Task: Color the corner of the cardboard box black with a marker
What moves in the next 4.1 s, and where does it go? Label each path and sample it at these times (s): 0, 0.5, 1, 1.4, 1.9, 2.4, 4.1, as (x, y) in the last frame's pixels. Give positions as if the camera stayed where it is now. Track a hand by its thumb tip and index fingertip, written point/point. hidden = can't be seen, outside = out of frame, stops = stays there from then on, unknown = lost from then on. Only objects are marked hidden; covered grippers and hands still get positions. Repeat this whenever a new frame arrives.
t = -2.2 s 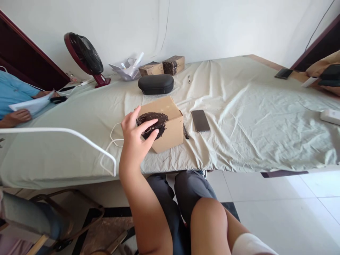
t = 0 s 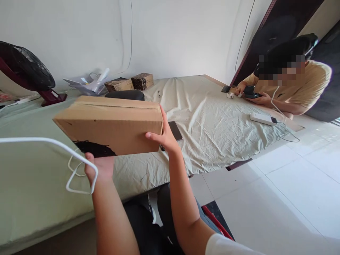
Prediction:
cardboard box with black-colored corner: (112, 126) (130, 133) (131, 121) (146, 132) (141, 129) (132, 136) (137, 136)
left hand: (89, 153)/(97, 135) (108, 153)/(109, 144) unknown
right hand: (144, 134)/(158, 103) (152, 132)/(160, 102) (152, 127)/(168, 105) (158, 133)/(171, 98) (168, 134)/(161, 99) (147, 147)/(154, 100) (150, 120)/(161, 105)

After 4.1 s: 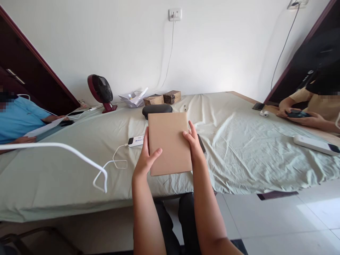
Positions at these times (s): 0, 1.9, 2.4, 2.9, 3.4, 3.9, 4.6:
left hand: (160, 147)/(148, 128) (152, 147)/(147, 133) unknown
right hand: (182, 131)/(189, 119) (186, 129)/(176, 131) (184, 129)/(176, 128) (186, 130)/(178, 130) (186, 129)/(178, 132) (185, 130)/(178, 127) (170, 158)/(174, 123)

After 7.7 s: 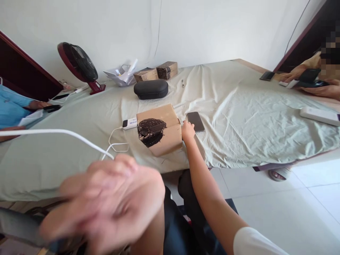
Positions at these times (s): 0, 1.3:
right hand: (180, 128)/(182, 123) (187, 106)/(190, 108)

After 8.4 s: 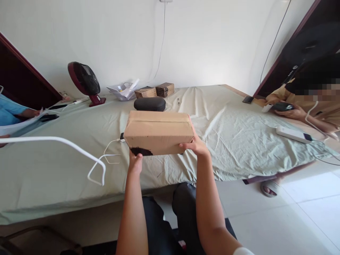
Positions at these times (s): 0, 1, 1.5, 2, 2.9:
cardboard box with black-colored corner: (159, 132) (161, 134) (160, 133) (173, 130) (171, 138)
left hand: (139, 154)/(139, 139) (148, 154)/(145, 140) (152, 156)/(148, 145) unknown
right hand: (178, 145)/(184, 113) (181, 144)/(188, 111) (182, 144)/(188, 112) (186, 135)/(209, 105) (188, 125)/(190, 120)

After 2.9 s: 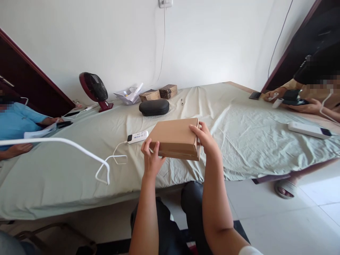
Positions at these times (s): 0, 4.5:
cardboard box with black-colored corner: (174, 139) (141, 120)
left hand: (166, 153)/(159, 142) (137, 149)/(152, 139)
right hand: (190, 125)/(193, 120) (247, 142)/(228, 135)

